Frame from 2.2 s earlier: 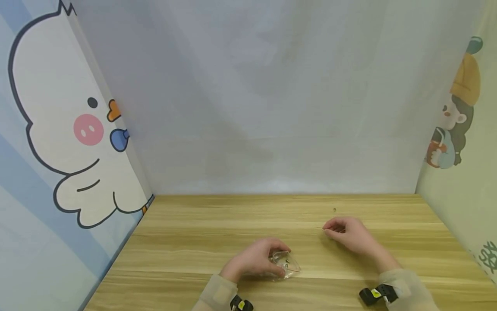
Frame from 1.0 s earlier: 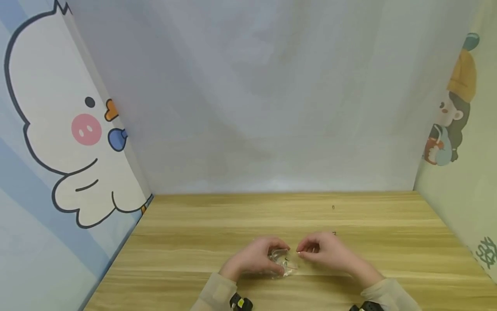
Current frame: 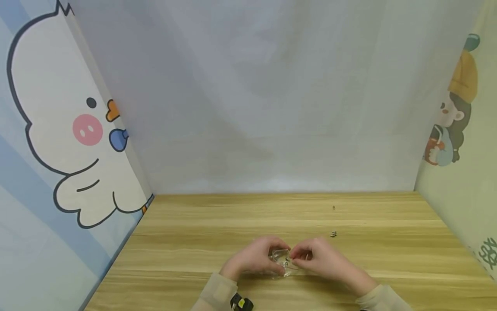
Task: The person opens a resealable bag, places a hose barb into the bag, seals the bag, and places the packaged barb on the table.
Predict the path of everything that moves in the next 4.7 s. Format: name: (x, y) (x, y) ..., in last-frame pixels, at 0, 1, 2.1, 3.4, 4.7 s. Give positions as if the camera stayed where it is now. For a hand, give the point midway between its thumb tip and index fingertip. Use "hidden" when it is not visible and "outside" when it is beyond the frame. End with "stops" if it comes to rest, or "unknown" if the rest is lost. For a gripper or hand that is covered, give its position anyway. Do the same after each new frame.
right hand: (286, 255) (289, 251) (319, 228) (323, 226) (325, 228)

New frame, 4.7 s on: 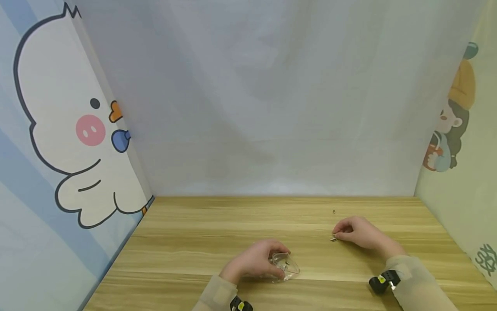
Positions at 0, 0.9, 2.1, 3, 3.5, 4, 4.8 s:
small metal hose barb: (334, 236) (333, 234) (315, 245) (303, 255) (295, 263) (291, 263) hidden
right hand: (325, 231) (324, 229) (308, 241) (298, 251) (290, 257) (286, 259) (301, 248)

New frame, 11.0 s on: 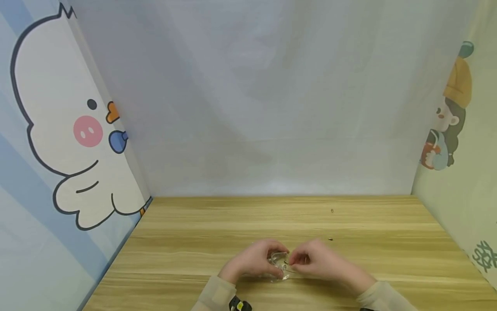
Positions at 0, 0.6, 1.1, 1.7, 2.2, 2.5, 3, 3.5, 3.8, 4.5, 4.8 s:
right hand: (287, 260) (285, 259) (284, 258) (285, 257) (298, 246) (305, 242) (313, 236) (320, 233) stops

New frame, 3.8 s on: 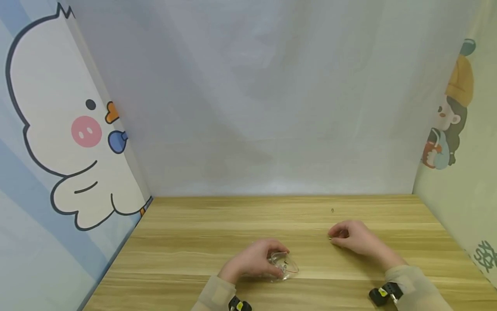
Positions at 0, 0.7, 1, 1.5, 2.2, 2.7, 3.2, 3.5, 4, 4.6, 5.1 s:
small metal hose barb: (330, 238) (330, 238) (330, 238) (330, 238) (330, 238) (329, 238) (329, 239) (329, 236) (329, 236) (318, 239) (301, 252)
right hand: (322, 234) (322, 235) (322, 234) (322, 234) (322, 234) (322, 235) (321, 233) (322, 232) (322, 232) (312, 235) (297, 247)

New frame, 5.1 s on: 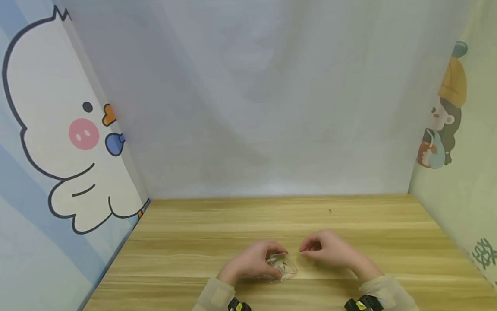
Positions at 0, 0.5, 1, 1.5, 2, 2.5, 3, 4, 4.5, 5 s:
small metal hose barb: (300, 252) (290, 261) (287, 261) hidden hidden hidden hidden hidden hidden hidden
right hand: (296, 247) (285, 255) (283, 255) (283, 254) (286, 250) (294, 245) (307, 235) (321, 219) (323, 210) (322, 207)

